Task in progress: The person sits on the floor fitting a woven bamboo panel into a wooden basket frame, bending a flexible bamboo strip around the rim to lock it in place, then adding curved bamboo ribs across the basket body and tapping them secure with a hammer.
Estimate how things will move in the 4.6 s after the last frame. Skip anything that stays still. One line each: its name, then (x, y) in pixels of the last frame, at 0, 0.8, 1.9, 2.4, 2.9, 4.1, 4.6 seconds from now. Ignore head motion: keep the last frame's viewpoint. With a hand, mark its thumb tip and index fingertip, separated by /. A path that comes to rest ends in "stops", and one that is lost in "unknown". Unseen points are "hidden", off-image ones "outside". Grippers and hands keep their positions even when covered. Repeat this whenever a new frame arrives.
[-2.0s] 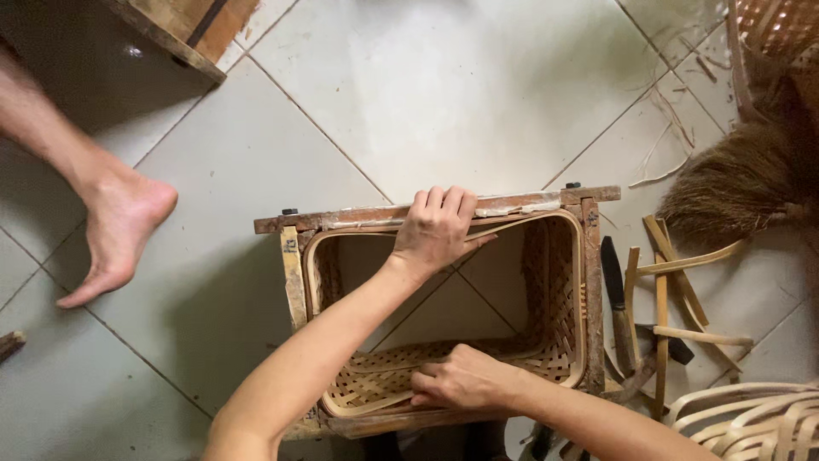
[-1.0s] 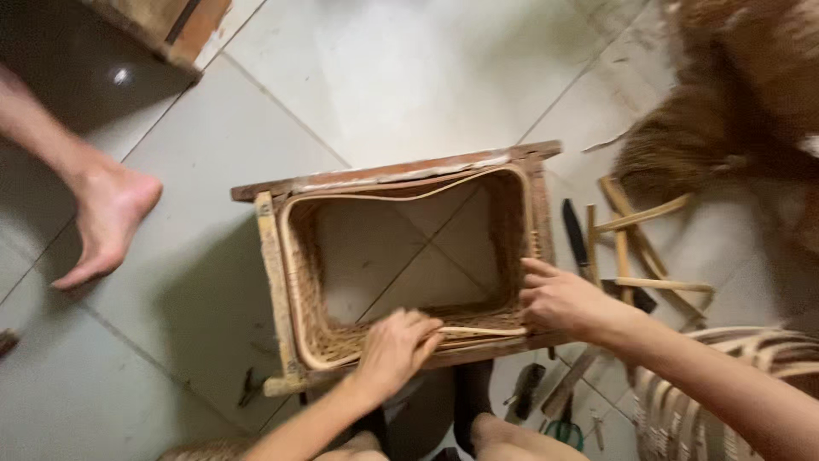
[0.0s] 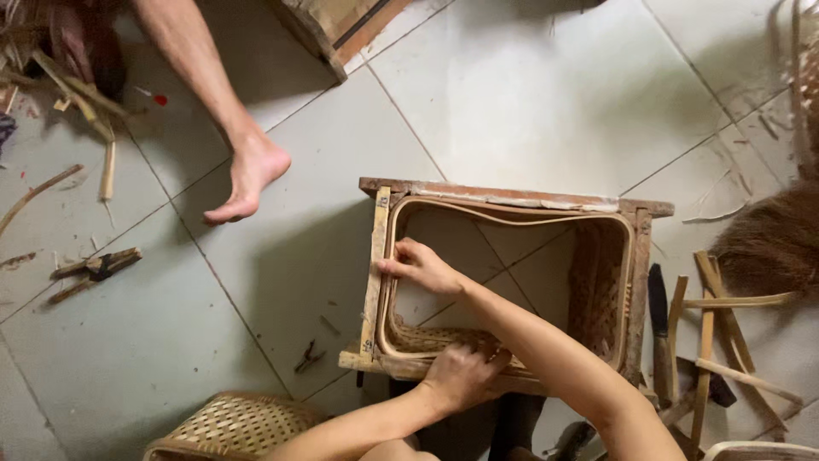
wooden frame with woven basket: (507, 287) (507, 287) (454, 229) (469, 273) (464, 328) stops
long bamboo strip: (705, 365) (705, 365) (703, 382) outside (705, 402) (520, 289) (497, 289)
left hand: (503, 388)/(503, 351) (502, 389)/(499, 358) (499, 362)/(502, 316) (498, 432)/(482, 388) (638, 406)/(638, 352) (559, 315)/(559, 299) (548, 314)/(543, 292)
right hand: (382, 267)/(391, 272) (387, 266)/(396, 270) (704, 428)/(716, 425) outside (747, 216)/(725, 197) (473, 205)/(469, 187) (452, 220)/(452, 207)

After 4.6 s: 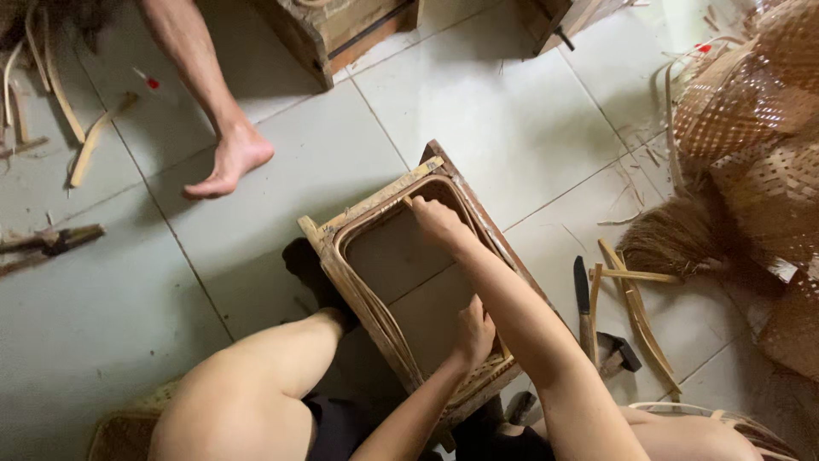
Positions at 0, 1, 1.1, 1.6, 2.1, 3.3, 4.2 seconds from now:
long bamboo strip: (454, 266) (469, 215) stops
long bamboo strip: (633, 307) (636, 326) (631, 325) (634, 314) (733, 369) (462, 277) (431, 248)
left hand: (493, 298)/(489, 280) outside outside outside (548, 422)/(568, 374) (480, 321)/(483, 311) (428, 258)/(430, 251)
right hand: (416, 217)/(416, 206) (670, 378)/(675, 364) (677, 382)/(673, 377) (671, 363)/(668, 347) outside (413, 216)/(421, 203) (441, 265)/(443, 252)

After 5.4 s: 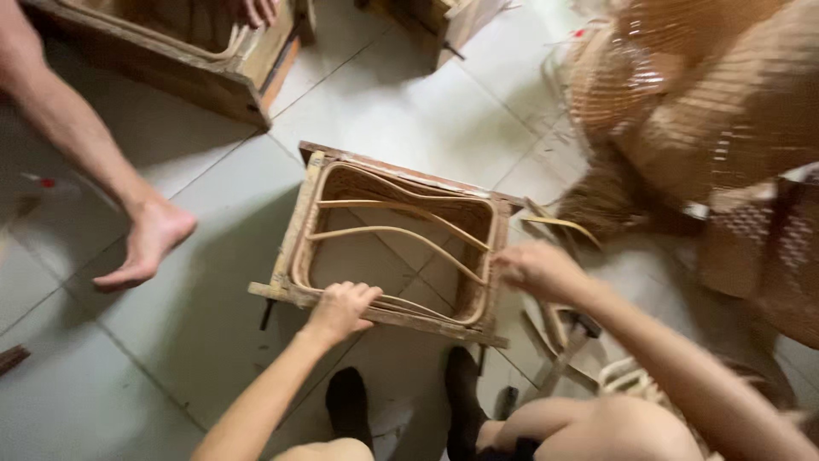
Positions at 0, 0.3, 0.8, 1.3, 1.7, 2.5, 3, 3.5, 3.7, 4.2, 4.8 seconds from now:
wooden frame with woven basket: (394, 246) (407, 263) (410, 272) (406, 268) (406, 270) (395, 289) (396, 289) (395, 288) (393, 289) (394, 287) (398, 284)
short bamboo strip: (539, 282) (539, 282) (539, 282) (539, 282) (539, 282) (547, 298) (547, 278) (465, 284) (464, 287) (462, 276) (466, 275)
left hand: (370, 328)/(378, 294) (356, 344)/(351, 336) (313, 328)/(310, 325) (364, 342)/(371, 324) (417, 348)/(415, 318) (419, 379)/(424, 336) (429, 375)/(423, 335) (429, 371)/(423, 341) (428, 376)/(425, 345) (421, 231)/(423, 211) (425, 226)/(423, 218)
right hand: (495, 276)/(492, 273) (398, 329)/(395, 323) (389, 323)/(386, 320) (410, 325)/(403, 320) (451, 302)/(443, 296) (523, 261)/(535, 255) (557, 202)/(551, 203) (481, 213)/(469, 223) (471, 219)/(462, 229) (451, 214)/(454, 218) (448, 235)/(454, 232)

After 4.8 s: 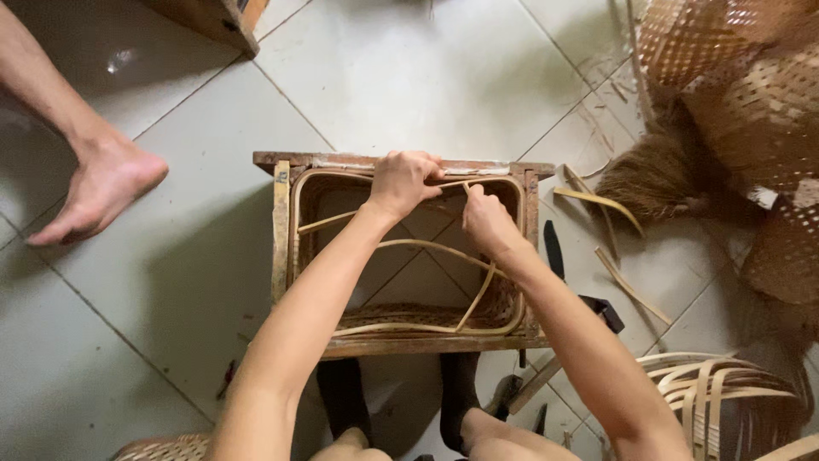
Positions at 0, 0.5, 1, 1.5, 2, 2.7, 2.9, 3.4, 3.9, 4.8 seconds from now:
curved bamboo strip: (604, 201) (604, 201) (604, 201) (600, 211) (486, 279) (455, 277) (458, 272) (460, 271) (462, 271) (454, 259)
left hand: (442, 189)/(440, 180) (441, 187)/(439, 177) (423, 331)/(416, 295) (404, 362)/(400, 329) (413, 355)/(403, 322) (409, 360)/(402, 330) (431, 288)/(415, 255) (418, 188)/(418, 175) (422, 186)/(417, 176) (392, 184)/(394, 176)
right hand: (469, 202)/(475, 200) (471, 195)/(473, 186) (545, 172)/(529, 173) (553, 187)/(554, 192) (508, 166)/(495, 160) (448, 188)/(449, 194) (442, 186)/(447, 183) (434, 202)/(442, 195) (434, 208)/(441, 201) (416, 185)/(409, 153)

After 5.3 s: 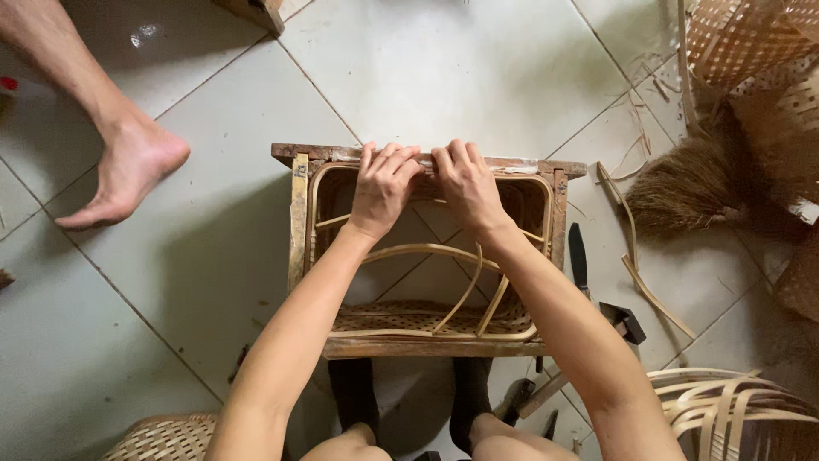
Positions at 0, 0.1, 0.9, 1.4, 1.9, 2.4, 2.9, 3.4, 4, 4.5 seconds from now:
wooden frame with woven basket: (429, 252) (425, 253) (416, 266) (425, 257) (423, 259) (423, 260) (422, 260) (411, 277) (419, 264) (425, 259)
bent bamboo strip: (624, 211) (624, 211) (630, 128) (429, 286) (442, 282) (436, 277) (435, 277) (425, 280) stops
pale bamboo strip: (654, 300) (654, 300) (654, 300) (654, 300) (654, 300) (654, 300) (654, 300) (654, 300) (666, 237) (398, 280)
left hand: (417, 170)/(417, 163) (415, 166)/(418, 162) (410, 190)/(409, 185) (416, 180)/(414, 173) (413, 181)/(411, 173) (409, 182)/(410, 177) (411, 181)/(411, 175) (360, 193)/(365, 188) (363, 188)/(362, 182) (370, 182)/(369, 175)
right hand: (439, 171)/(437, 151) (439, 167)/(435, 151) (630, 125)/(622, 116) (444, 175)/(432, 183) (434, 203)/(442, 198) (416, 203)/(423, 195) (418, 204)/(423, 197) (609, 234)/(604, 225) (652, 198)/(649, 207) (404, 177)/(394, 185)

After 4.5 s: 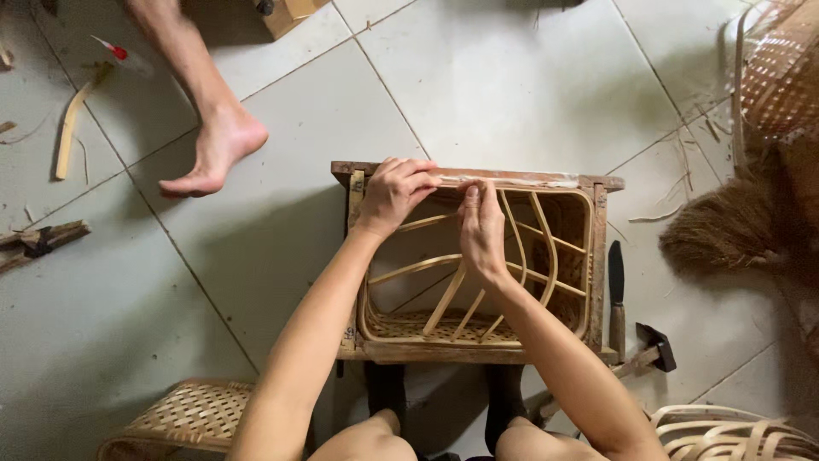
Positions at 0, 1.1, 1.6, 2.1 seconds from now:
pale bamboo strip: (454, 282) (455, 277) (455, 259) (455, 259)
hammer with wooden handle: (624, 370) (624, 370) (624, 370) (643, 380)
left hand: (432, 188)/(434, 182) (425, 188)/(429, 181) (359, 304)/(337, 269) (364, 315)/(344, 269)
right hand: (470, 186)/(457, 193) (442, 224)/(442, 195) (639, 345)/(686, 348) (629, 342)/(630, 352)

